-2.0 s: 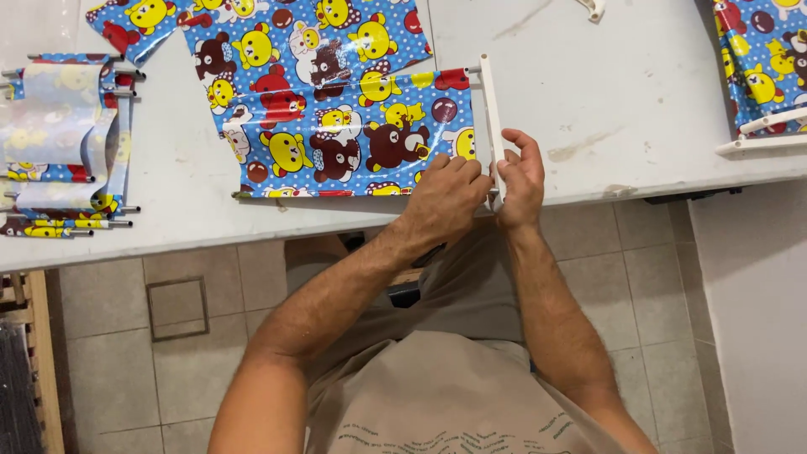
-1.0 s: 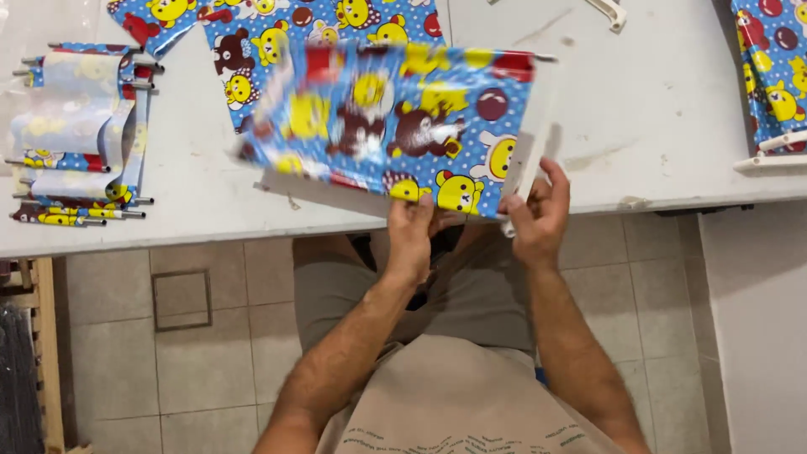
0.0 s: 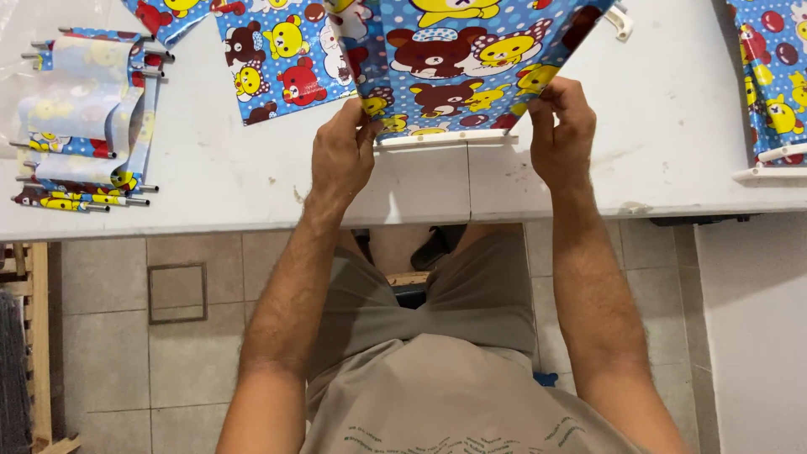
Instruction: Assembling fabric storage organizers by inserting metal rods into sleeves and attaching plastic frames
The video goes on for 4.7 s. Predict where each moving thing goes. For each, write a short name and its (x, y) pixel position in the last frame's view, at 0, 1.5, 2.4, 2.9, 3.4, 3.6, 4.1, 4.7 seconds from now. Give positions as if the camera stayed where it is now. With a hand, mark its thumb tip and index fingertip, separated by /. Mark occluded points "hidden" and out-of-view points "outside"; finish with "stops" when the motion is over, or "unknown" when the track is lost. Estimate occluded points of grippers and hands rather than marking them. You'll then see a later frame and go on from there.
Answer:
blue cartoon fabric panel with rods: (454, 61) (412, 138) (391, 138) stops
white plastic frame bar: (444, 137) (280, 156) (261, 144) stops
white plastic frame bar: (615, 19) (615, 19) outside (564, 81) (662, 93) (619, 156) (541, 139) (533, 137)
left hand: (374, 122)/(367, 118) (331, 79)/(349, 74) unknown
right hand: (537, 96)/(536, 88) (433, 269)/(424, 241) (576, 61)/(589, 39) (553, 160)/(559, 133) (626, 125)/(642, 101) (626, 89)/(680, 40) (537, 83)/(536, 68) (530, 78)/(532, 56)

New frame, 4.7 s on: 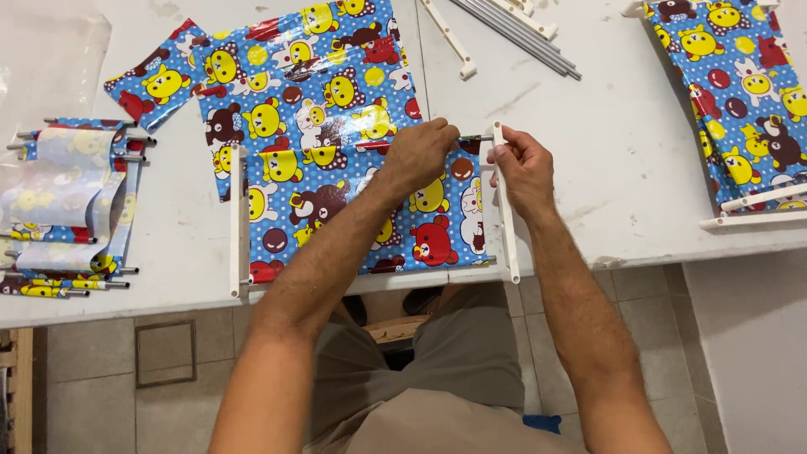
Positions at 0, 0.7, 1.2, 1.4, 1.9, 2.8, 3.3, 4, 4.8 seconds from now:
blue cartoon fabric panel with rods: (366, 211) (366, 210) (354, 210) (352, 217) (348, 217) (350, 234) (355, 215) (373, 241) (365, 257)
white plastic frame bar: (236, 222) (236, 222) (223, 222) (213, 230) (211, 237) (220, 254) (223, 219) (241, 259) (215, 273)
white plastic frame bar: (506, 203) (500, 200) (496, 204) (492, 208) (492, 204) (485, 207) (488, 210) (508, 223) (519, 239)
left hand: (453, 135)/(453, 145) (460, 206)/(459, 201) (480, 262)/(483, 255) (486, 266)/(486, 262) (480, 265)/(482, 262) (479, 266)/(477, 270) (465, 206)/(459, 208) (483, 165)/(482, 165) (501, 163)/(492, 160)
right hand: (498, 148)/(499, 127) (507, 190)/(535, 158) (500, 231)/(503, 210) (495, 229)/(502, 209) (494, 226)/(503, 207) (489, 229)/(493, 207) (486, 222)/(501, 211) (496, 186)/(503, 149) (513, 200)/(525, 142)

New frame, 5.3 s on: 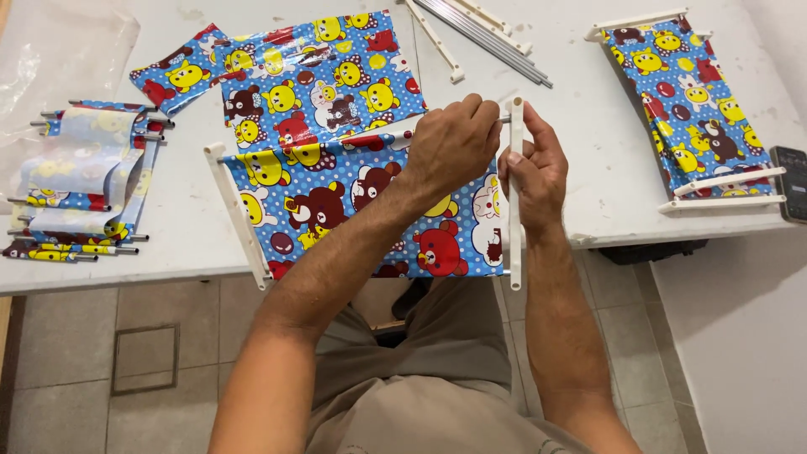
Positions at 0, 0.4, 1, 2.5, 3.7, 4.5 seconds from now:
blue cartoon fabric panel with rods: (375, 208) (377, 210) (383, 218) (406, 232) (401, 183) (406, 166)
white plastic frame bar: (237, 217) (239, 228) (247, 237) (264, 241) (259, 164) (250, 161)
white plastic frame bar: (516, 194) (518, 193) (527, 185) (540, 221) (534, 194) (543, 158)
left hand: (499, 119)/(489, 122) (497, 114)/(487, 119) (490, 111)/(481, 115) (256, 215)/(255, 182) (256, 224)/(262, 230) (248, 201)/(271, 205)
right hand: (512, 157)/(524, 103) (512, 155)/(521, 98) (520, 143)/(527, 92) (548, 187)/(555, 153) (560, 180)/(540, 147) (565, 183)/(527, 174)

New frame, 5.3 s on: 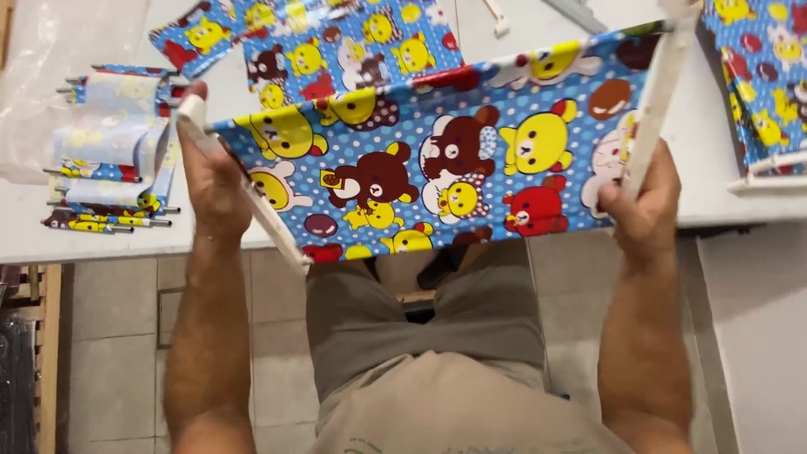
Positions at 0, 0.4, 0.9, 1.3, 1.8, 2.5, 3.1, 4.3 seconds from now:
blue cartoon fabric panel with rods: (441, 164) (430, 245) hidden (393, 247) (416, 147) (770, 62) (774, 31) (774, 31)
white plastic frame bar: (242, 187) (246, 221) (261, 245) (240, 218) (266, 165) hidden hidden outside
white plastic frame bar: (651, 113) (650, 221) (612, 251) (610, 223) (584, 117) (790, 165) (767, 147) (767, 147)
blue cartoon fabric sleeve: (353, 57) (353, 57) (353, 57) (353, 57) (353, 57) (353, 57) (370, 33) (362, 152)
left hand: (219, 159)/(205, 88) (190, 155)/(208, 143) (207, 178)/(213, 197) (179, 167)/(191, 111) (278, 199)/(293, 212) (368, 195)/(368, 182) (425, 104)/(415, 79) (403, 241)/(400, 208)
right hand: (608, 188)/(626, 134) (722, 128)/(690, 79) (710, 148)/(687, 170) (698, 129)/(665, 122) (587, 180)/(564, 165) (804, 145)/(789, 134) (585, 131)/(595, 115) (583, 67)/(595, 36)

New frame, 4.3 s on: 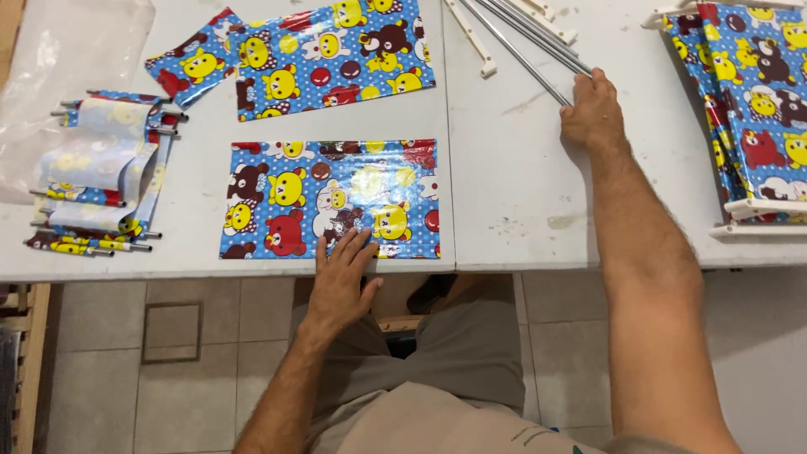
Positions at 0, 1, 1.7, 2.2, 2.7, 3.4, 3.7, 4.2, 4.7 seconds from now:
silver metal rod: (514, 53) (536, 107) (526, 235) (386, 52) (439, 162) (499, 290) (506, 290) (515, 269) (480, 244)
silver metal rod: (536, 38) (553, 92) (554, 215) (394, 47) (447, 157) (507, 284) (515, 287) (507, 272) (498, 220)
left hand: (379, 280)/(378, 246) (377, 275)/(375, 250) (423, 264)/(420, 246) (429, 260)/(428, 239) (427, 254)/(424, 252) (405, 243)/(406, 241) (405, 244)/(407, 242) (413, 258)/(421, 254) (418, 246)/(422, 240)
right hand: (567, 109)/(580, 79) (592, 165)/(593, 161) (589, 316)/(582, 309) (311, 15)/(326, 46) unknown

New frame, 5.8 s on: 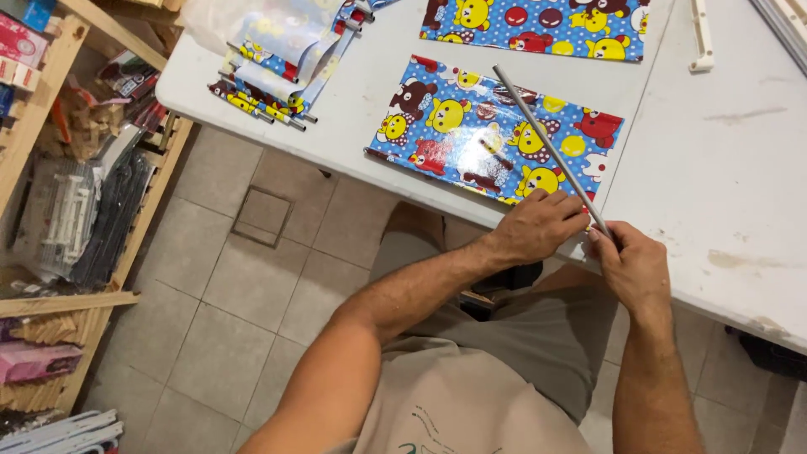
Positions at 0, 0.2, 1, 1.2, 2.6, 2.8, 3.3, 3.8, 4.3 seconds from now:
blue cartoon fabric sleeve: (496, 139) (498, 138) (478, 143) (478, 147) (478, 150) (490, 153) (493, 156) (501, 146) (497, 146)
silver metal rod: (555, 154) (555, 156) (744, 227) (750, 236) (624, 135) (528, 103) (527, 103) (531, 90) (529, 89)
white plastic frame bar: (701, 28) (701, 28) (701, 28) (701, 28) (701, 28) (701, 28) (701, 28) outside (711, 91)
left hand: (578, 222)/(578, 221) (577, 222)/(581, 220) (606, 124)/(603, 121) (602, 125)/(604, 122) (609, 124)/(617, 121) (632, 140)/(641, 134) (629, 146)/(646, 132) (547, 224)/(546, 208) (549, 225)/(546, 210)
right hand: (597, 234)/(592, 235) (596, 235)/(594, 231) (769, 255)/(768, 249) (775, 261)/(773, 254) (760, 137)/(770, 132) (692, 121)/(670, 120) (678, 115)/(657, 111) (670, 82)/(713, 52) (695, 155)/(710, 153)

